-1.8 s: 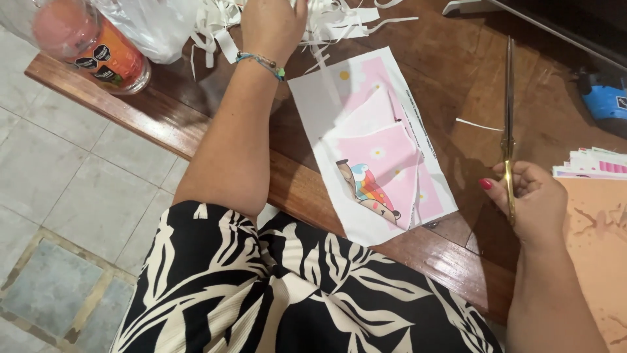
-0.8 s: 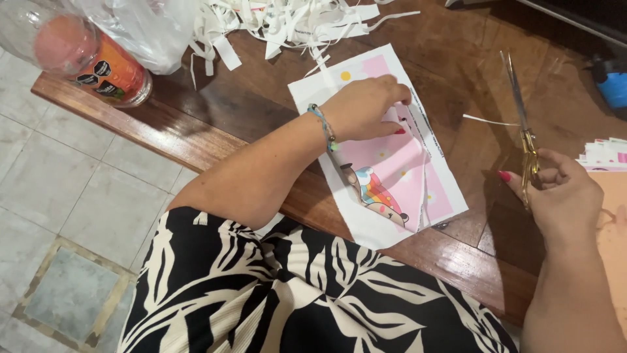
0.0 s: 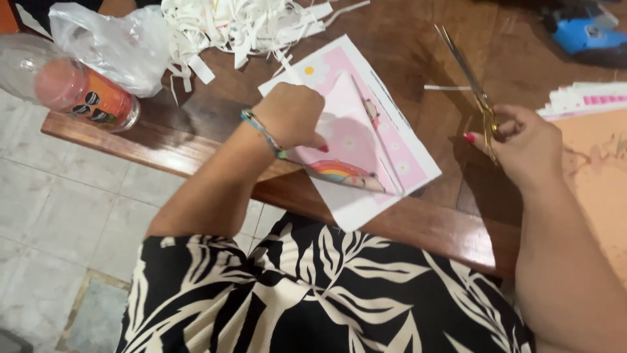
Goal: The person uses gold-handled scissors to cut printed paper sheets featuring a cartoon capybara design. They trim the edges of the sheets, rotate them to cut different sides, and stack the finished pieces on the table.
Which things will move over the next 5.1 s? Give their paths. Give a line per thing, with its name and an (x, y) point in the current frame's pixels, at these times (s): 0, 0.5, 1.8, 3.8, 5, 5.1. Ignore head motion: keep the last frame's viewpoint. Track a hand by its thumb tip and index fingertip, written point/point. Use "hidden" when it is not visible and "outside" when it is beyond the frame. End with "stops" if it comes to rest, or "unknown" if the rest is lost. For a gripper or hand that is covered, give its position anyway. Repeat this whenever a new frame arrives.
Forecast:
gold-handled scissors: (483, 101) (509, 126) (532, 76) (528, 133) (607, 96) outside
pink sheet with large capybara: (345, 142) (479, 128) (384, 158) (395, 163) (385, 21) (416, 61)
thin white paper sliver: (447, 88) hidden (420, 77) hidden hidden hidden
left hand: (328, 150)/(311, 116) (513, 56)/(525, 54) (407, 65)/(403, 68) (308, 157)/(306, 162) (536, 74)/(525, 82) (535, 97)/(529, 103)
right hand: (471, 136)/(495, 111) (492, 123)/(514, 99) (506, 109)/(538, 90) (501, 113)/(503, 110) (573, 103)/(619, 91) (623, 150)/(626, 130)

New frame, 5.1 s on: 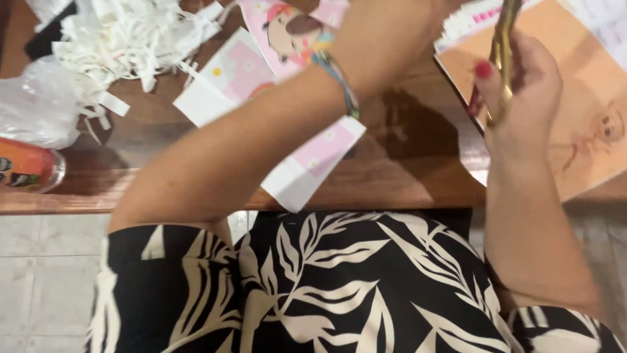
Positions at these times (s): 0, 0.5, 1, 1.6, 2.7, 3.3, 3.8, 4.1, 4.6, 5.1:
gold-handled scissors: (504, 44) (499, 223) (493, 215) (503, 206) (497, 203) (494, 199) (490, 195) (484, 188) (482, 185) (480, 182)
pink sheet with large capybara: (299, 34) (355, 99) (351, 104) (344, 106) (341, 102) (337, 99) (334, 99) (330, 97) (327, 96) (324, 96)
left hand: (414, 34)/(410, 41) (432, 143)/(432, 138) (415, 169)/(437, 152) (420, 170)/(422, 170) (418, 172)/(417, 176) (416, 173)/(417, 178) (415, 173)/(416, 179) (413, 172)/(414, 181) (413, 174)/(414, 183) (414, 177)/(414, 184)
right hand: (480, 57)/(489, 38) (520, 270)/(496, 253) (504, 259)/(496, 248) (507, 243)/(506, 232) (494, 244)/(503, 236) (489, 240)/(501, 230) (483, 234)/(498, 227) (476, 228)/(492, 221) (473, 226)/(490, 220) (471, 222)/(489, 217)

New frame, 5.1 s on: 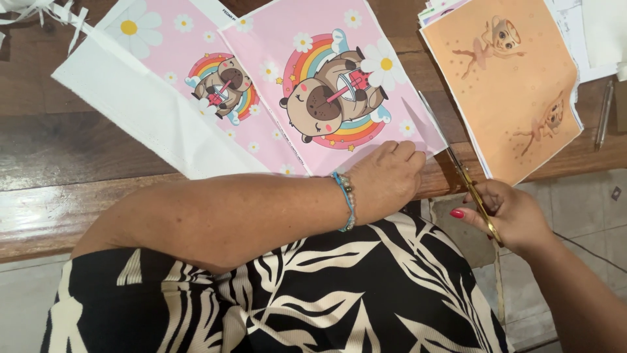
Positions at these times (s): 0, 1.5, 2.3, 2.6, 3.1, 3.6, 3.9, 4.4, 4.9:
gold-handled scissors: (460, 173) (469, 184) (492, 201) (481, 184) (440, 126) (445, 111) (446, 108) (442, 104) (442, 104)
pink sheet with large capybara: (332, 94) (356, 101) (343, 161) (343, 161) (343, 161) (345, 147) (350, 136) (400, 238) (607, 243)
left hand: (407, 174)/(406, 181) (405, 166)/(413, 165) (456, 180)/(455, 140) (313, 54)/(290, 29) (341, 76)/(334, 75) (395, 91)/(396, 83) (410, 112)/(412, 75) (415, 119)/(422, 113) (380, 114)/(393, 106)
right hand: (455, 213)/(467, 205) (478, 214)/(461, 209) (493, 242)/(475, 217) (469, 215)/(473, 187) (444, 163)/(453, 135) (445, 154)/(447, 132) (447, 151)/(453, 125) (430, 163)/(443, 108) (465, 179)/(473, 170)

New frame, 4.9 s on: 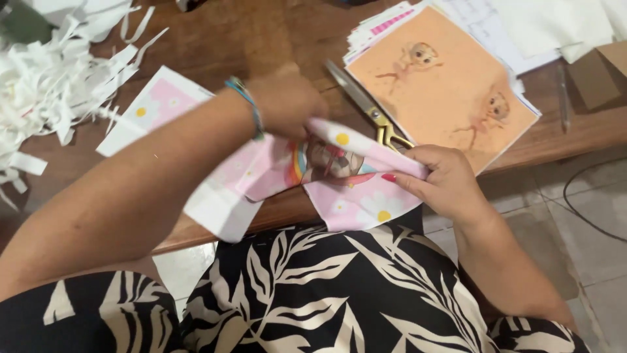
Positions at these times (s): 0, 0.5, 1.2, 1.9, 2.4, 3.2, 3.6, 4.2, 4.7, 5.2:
pink sheet with large capybara: (338, 172) (459, 85) (451, 83) (563, 83) (532, 117) (468, 86) (470, 84) (471, 83) (441, 92) (446, 97)
left hand: (307, 135)/(319, 128) (416, 22)/(415, 10) (418, 10)/(407, 13) (585, 13)/(548, 31) (569, 76)/(564, 44) outside outside/(415, 8) outside/(418, 12) outside/(420, 5) (419, 8)/(420, 11)
right hand: (391, 176)/(397, 167) (509, 107)/(522, 107) (518, 103)/(531, 105) (571, 107)/(596, 90) (518, 112)/(544, 77) (562, 121)/(579, 126) (582, 95)/(590, 109) (581, 93)/(590, 107) (545, 137)/(550, 133) (524, 114)/(544, 109)

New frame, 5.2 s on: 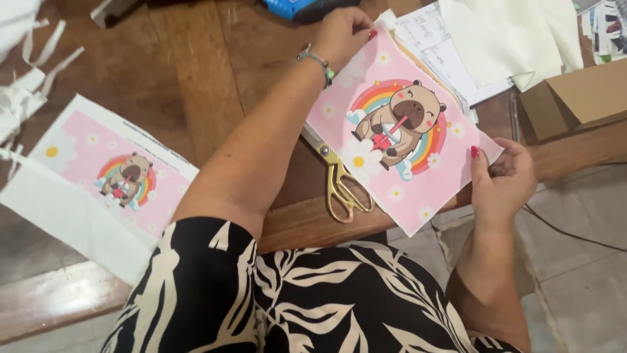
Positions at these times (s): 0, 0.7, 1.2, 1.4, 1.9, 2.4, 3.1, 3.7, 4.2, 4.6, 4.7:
gold-handled scissors: (328, 155) (328, 155) (326, 150) (322, 142) (313, 167) (376, 228) (397, 259) (369, 229) (395, 245) (376, 235) (422, 220)
white-bordered sheet with small capybara: (110, 191) (110, 191) (110, 191) (110, 191) (108, 203) (119, 198) (203, 178) (213, 172) (224, 170) (187, 178) (153, 188)
long white paper strip: (25, 162) (25, 162) (25, 162) (25, 162) (25, 162) (25, 162) (31, 169) (0, 181) stops
left hand: (371, 29)/(372, 33) (352, 82)/(367, 50) (191, 295)/(203, 262) (153, 290)/(158, 262) (199, 204)/(213, 178) (224, 172)/(221, 167) (159, 175)/(146, 163) (124, 184)/(106, 150) (144, 165)/(123, 171) (119, 178)/(81, 148) (166, 217)/(157, 190)
right hand: (478, 148)/(497, 143) (491, 149)/(513, 140) (323, 206)/(321, 187) (312, 193)/(304, 178) (311, 194)/(312, 165) (344, 244)/(347, 267) (366, 272)/(358, 279) (356, 285)/(342, 250) (383, 233)/(359, 259) (385, 268)/(364, 266) (404, 247)/(384, 256)

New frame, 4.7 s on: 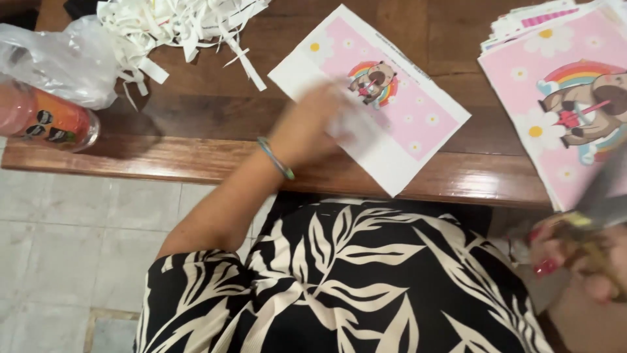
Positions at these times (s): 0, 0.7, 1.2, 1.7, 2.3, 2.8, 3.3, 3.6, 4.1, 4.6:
gold-handled scissors: (578, 224) (509, 271) (527, 213) (520, 192) (515, 179) (516, 180) (514, 176) (515, 176) (509, 170) (502, 163)
white-bordered sheet with small capybara: (370, 100) (371, 100) (374, 90) (357, 87) (356, 88) (354, 89) (352, 90) stops
left hand: (348, 135)/(356, 108) (399, 176)/(405, 170) (405, 195)/(403, 173) (391, 209)/(415, 165) (389, 208)/(414, 166) (389, 209)/(414, 166) (390, 208)/(414, 167) (389, 208)/(412, 168) (386, 209)/(411, 178) (386, 210)/(412, 180)
right hand: (559, 238)/(535, 239) (532, 315)/(517, 282) (553, 249)/(538, 235) (538, 229)/(526, 206) (531, 213)/(517, 188) (521, 213)/(521, 200) (515, 211)/(519, 194) (513, 210)/(521, 196) (504, 203)/(515, 191) (498, 199)/(510, 185)

